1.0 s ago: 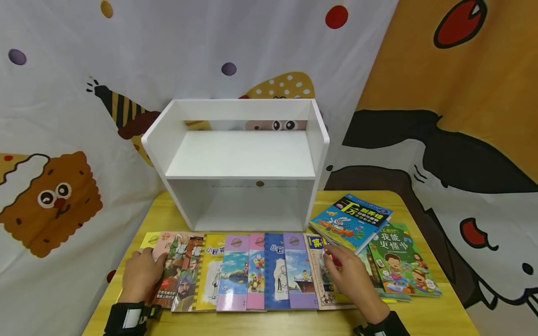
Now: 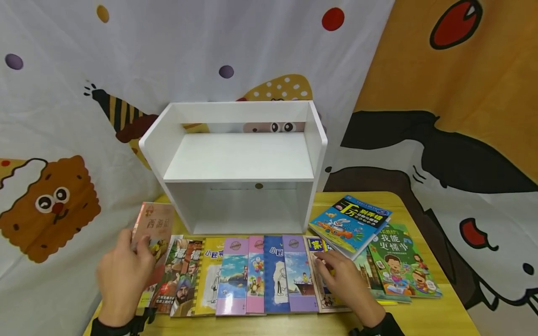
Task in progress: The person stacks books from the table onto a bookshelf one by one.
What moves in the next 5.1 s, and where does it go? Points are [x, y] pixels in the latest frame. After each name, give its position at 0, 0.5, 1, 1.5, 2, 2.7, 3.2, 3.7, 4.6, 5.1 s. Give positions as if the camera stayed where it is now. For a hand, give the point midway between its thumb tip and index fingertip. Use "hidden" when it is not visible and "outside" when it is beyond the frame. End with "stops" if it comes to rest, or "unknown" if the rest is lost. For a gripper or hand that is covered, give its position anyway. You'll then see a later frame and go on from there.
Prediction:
pink Journey to the West book: [155, 243] [174, 231] [239, 242] [244, 235] [252, 234] [242, 194] [242, 185] [241, 180] [240, 158] [241, 156]
left hand: [140, 239] [158, 231] [219, 230] [219, 229] [217, 231] [205, 202] [213, 200] [212, 194] [211, 174] [211, 171]
right hand: [318, 260] [301, 251] [278, 259] [289, 242] [302, 223] [294, 210] [286, 201] [281, 196] [277, 173] [277, 171]

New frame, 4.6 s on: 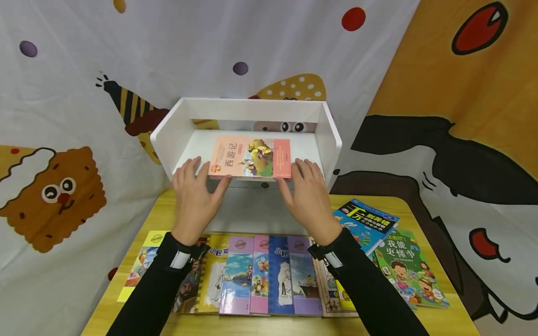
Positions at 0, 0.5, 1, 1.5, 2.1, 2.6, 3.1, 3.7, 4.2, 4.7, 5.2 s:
blue and black book with cartoon rabbit: [364, 227] [364, 227] [364, 227] [364, 227] [357, 226] [354, 225] [365, 212] [375, 216] [291, 229] [276, 241] [275, 231]
left hand: [222, 172] [221, 169] [221, 196] [228, 240] [225, 241] [224, 243] [225, 244] [232, 241] [237, 226] [253, 234] [236, 222]
right hand: [288, 174] [288, 172] [315, 201] [392, 237] [384, 240] [380, 237] [385, 229] [405, 236] [340, 231] [315, 233] [330, 228]

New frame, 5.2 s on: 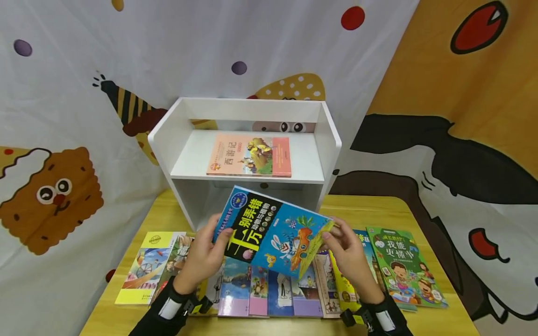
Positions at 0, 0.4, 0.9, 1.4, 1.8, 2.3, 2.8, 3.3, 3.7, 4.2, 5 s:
blue and black book with cartoon rabbit: [273, 231] [271, 225] [263, 224] [261, 223] [260, 229] [255, 235] [255, 232] [255, 225] [254, 220] [255, 216] [255, 211]
left hand: [234, 223] [230, 218] [224, 217] [230, 223] [233, 231] [232, 242] [232, 244] [229, 241] [229, 235] [230, 230] [230, 223]
right hand: [328, 229] [320, 232] [313, 229] [302, 239] [294, 242] [285, 248] [284, 248] [287, 240] [283, 233] [283, 229] [283, 224]

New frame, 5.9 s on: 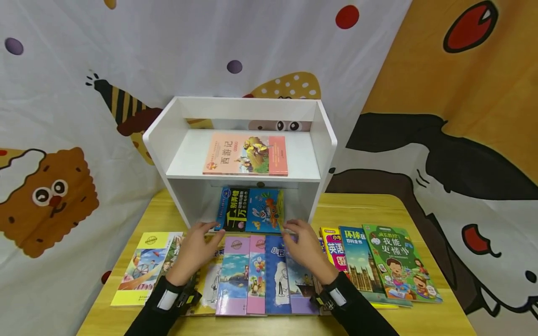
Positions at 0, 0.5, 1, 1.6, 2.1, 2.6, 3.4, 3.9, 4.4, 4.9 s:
yellow and white storybook: [143, 269] [143, 269] [143, 269] [151, 259] [155, 255] [165, 238] [217, 231] [233, 243] [245, 242] [237, 222]
left hand: [222, 229] [200, 237] [163, 245] [145, 262] [144, 254] [162, 236] [225, 229] [220, 226] [224, 224] [207, 216]
right hand: [286, 231] [296, 245] [298, 250] [296, 253] [295, 251] [283, 252] [261, 243] [279, 236] [286, 230] [293, 235]

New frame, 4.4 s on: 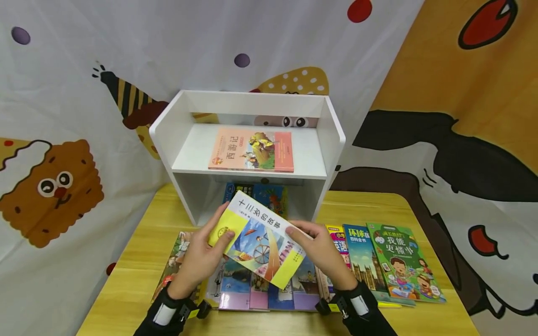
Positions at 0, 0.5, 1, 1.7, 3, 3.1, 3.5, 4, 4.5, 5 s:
yellow and white storybook: [259, 240] [250, 222] [249, 214] [246, 182] [251, 161] [251, 159] [251, 153] stops
left hand: [229, 220] [212, 212] [218, 219] [215, 189] [222, 175] [222, 173] [224, 169] [224, 166] [222, 166] [214, 182]
right hand: [291, 227] [299, 232] [292, 228] [289, 190] [285, 179] [286, 176] [286, 170] [286, 167] [289, 168] [302, 191]

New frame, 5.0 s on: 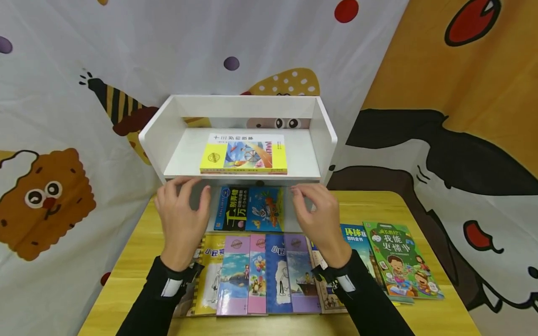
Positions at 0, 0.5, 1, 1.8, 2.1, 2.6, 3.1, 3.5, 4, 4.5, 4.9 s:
green book with cartoon children: [403, 260] [403, 260] [403, 260] [397, 259] [392, 258] [387, 254] [346, 241] [297, 251] [290, 258] [280, 239] [273, 230]
left hand: [206, 186] [209, 217] [217, 241] [217, 245] [218, 244] [218, 243] [236, 234] [274, 245] [274, 243] [240, 223] [231, 219]
right hand: [295, 192] [305, 230] [370, 228] [408, 251] [408, 252] [416, 232] [377, 222] [326, 237] [312, 242] [322, 231] [317, 234]

